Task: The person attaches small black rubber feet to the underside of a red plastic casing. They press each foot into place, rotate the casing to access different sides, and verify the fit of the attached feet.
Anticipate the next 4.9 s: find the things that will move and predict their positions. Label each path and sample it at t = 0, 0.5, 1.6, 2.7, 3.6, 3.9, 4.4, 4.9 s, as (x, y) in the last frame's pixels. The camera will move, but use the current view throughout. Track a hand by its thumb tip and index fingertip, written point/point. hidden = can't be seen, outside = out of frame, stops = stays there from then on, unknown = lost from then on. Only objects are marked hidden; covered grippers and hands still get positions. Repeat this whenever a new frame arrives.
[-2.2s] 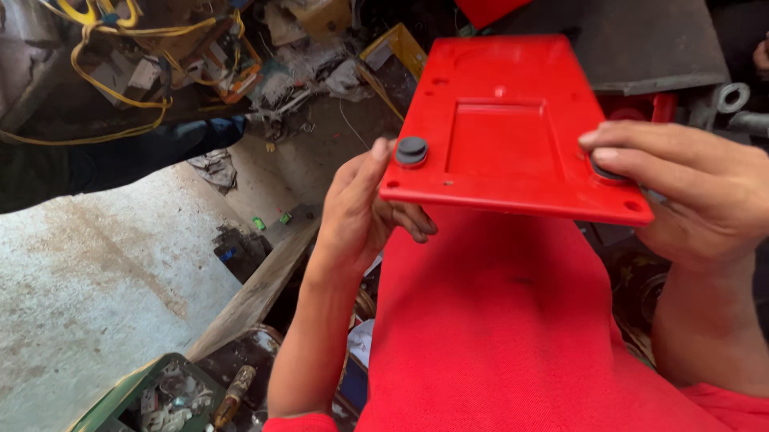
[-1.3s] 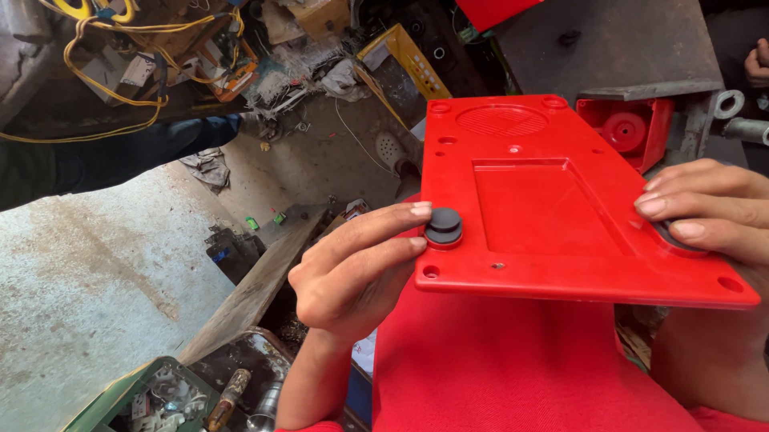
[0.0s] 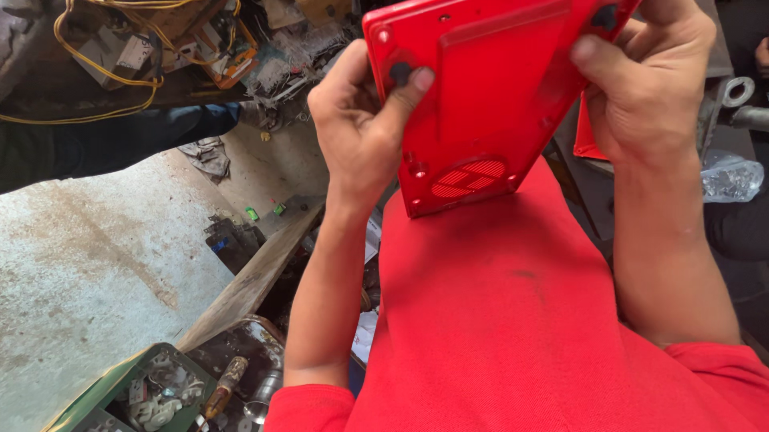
red plastic casing panel: (487, 96) (503, 87) (282, 142) (556, 40) (666, 53) (640, 65) (631, 86) (516, 98)
small black rubber foot: hidden hidden (557, 19) (620, 102) (626, 129) (608, 139) (607, 138) (625, 148)
left hand: (428, 66)/(415, 62) (396, 181)/(386, 126) (254, 173)/(244, 169) (499, 63)/(490, 23) (580, 122)/(609, 54) (591, 143)/(599, 63) (596, 148)/(586, 89) (543, 146)/(549, 110)

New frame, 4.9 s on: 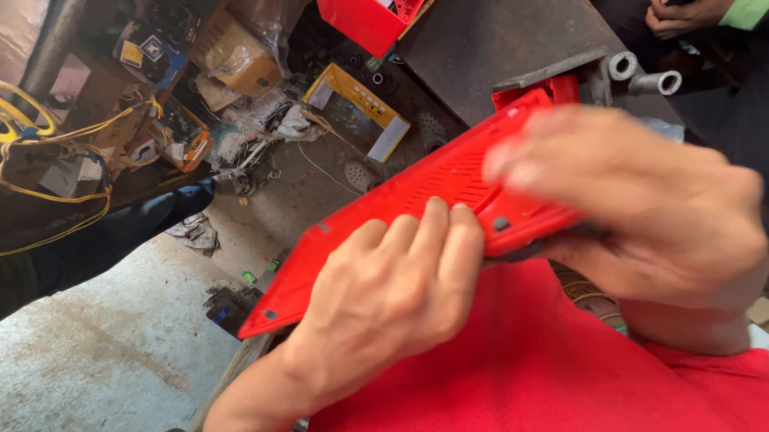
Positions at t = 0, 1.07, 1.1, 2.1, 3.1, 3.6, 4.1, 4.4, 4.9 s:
red plastic casing panel: (415, 216) (342, 270) (339, 273) (350, 243) (366, 225) (367, 218) (383, 135) (440, 92) (447, 125)
small black rubber foot: (519, 251) (481, 277) (479, 275) (471, 263) (475, 246) (482, 275) (502, 278) (440, 227) (403, 237)
left hand: (456, 246)/(451, 213) (458, 278)/(445, 257) (455, 278)/(440, 260) (473, 277)/(445, 246) (468, 273)/(453, 230) (456, 259)/(453, 247) (449, 268)/(423, 249) (453, 271)/(432, 204) (405, 255)/(385, 190)
right hand: (518, 240)/(535, 191) (504, 281)/(486, 245) (503, 277)/(485, 244) (475, 267)/(475, 233) (483, 249)/(485, 219) (485, 273)/(490, 241) (516, 314)/(531, 297) (435, 257)/(442, 248) (420, 286)/(426, 246)

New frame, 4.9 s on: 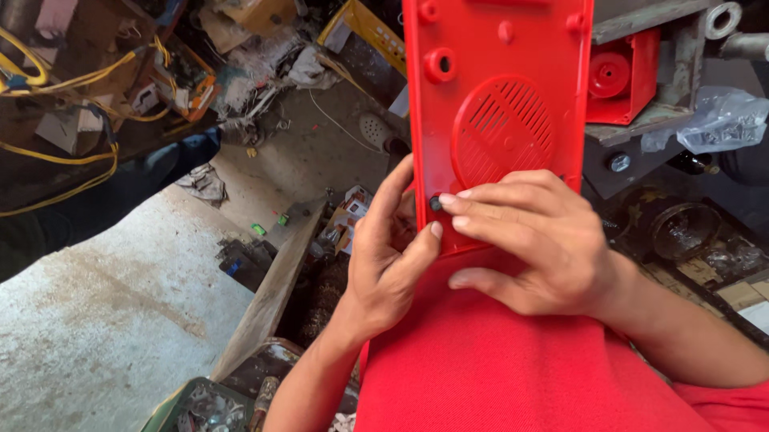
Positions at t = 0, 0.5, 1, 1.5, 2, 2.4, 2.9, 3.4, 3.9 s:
red plastic casing panel: (502, 72) (556, 123) (470, 159) (465, 153) (465, 178) (440, 142) (429, 196) (424, 190) (464, 172)
small black rubber foot: (436, 203) (452, 208) (466, 258) (462, 243) (472, 244) (494, 263) (486, 272) (470, 243) (469, 262)
left hand: (436, 223)/(418, 148) (439, 257)/(408, 138) (444, 283)/(442, 235) (456, 270)/(449, 255) (454, 288)/(457, 251) (448, 274)/(446, 240) (444, 267)/(441, 254) (450, 276)/(454, 254) (452, 296)/(456, 265)
right hand: (452, 258)/(465, 215) (498, 212)/(458, 166) (487, 222)/(482, 210) (485, 210)/(477, 210) (502, 220)/(495, 216) (467, 238)/(500, 214) (468, 255)/(471, 230) (477, 235)/(468, 208) (490, 239)/(484, 231)

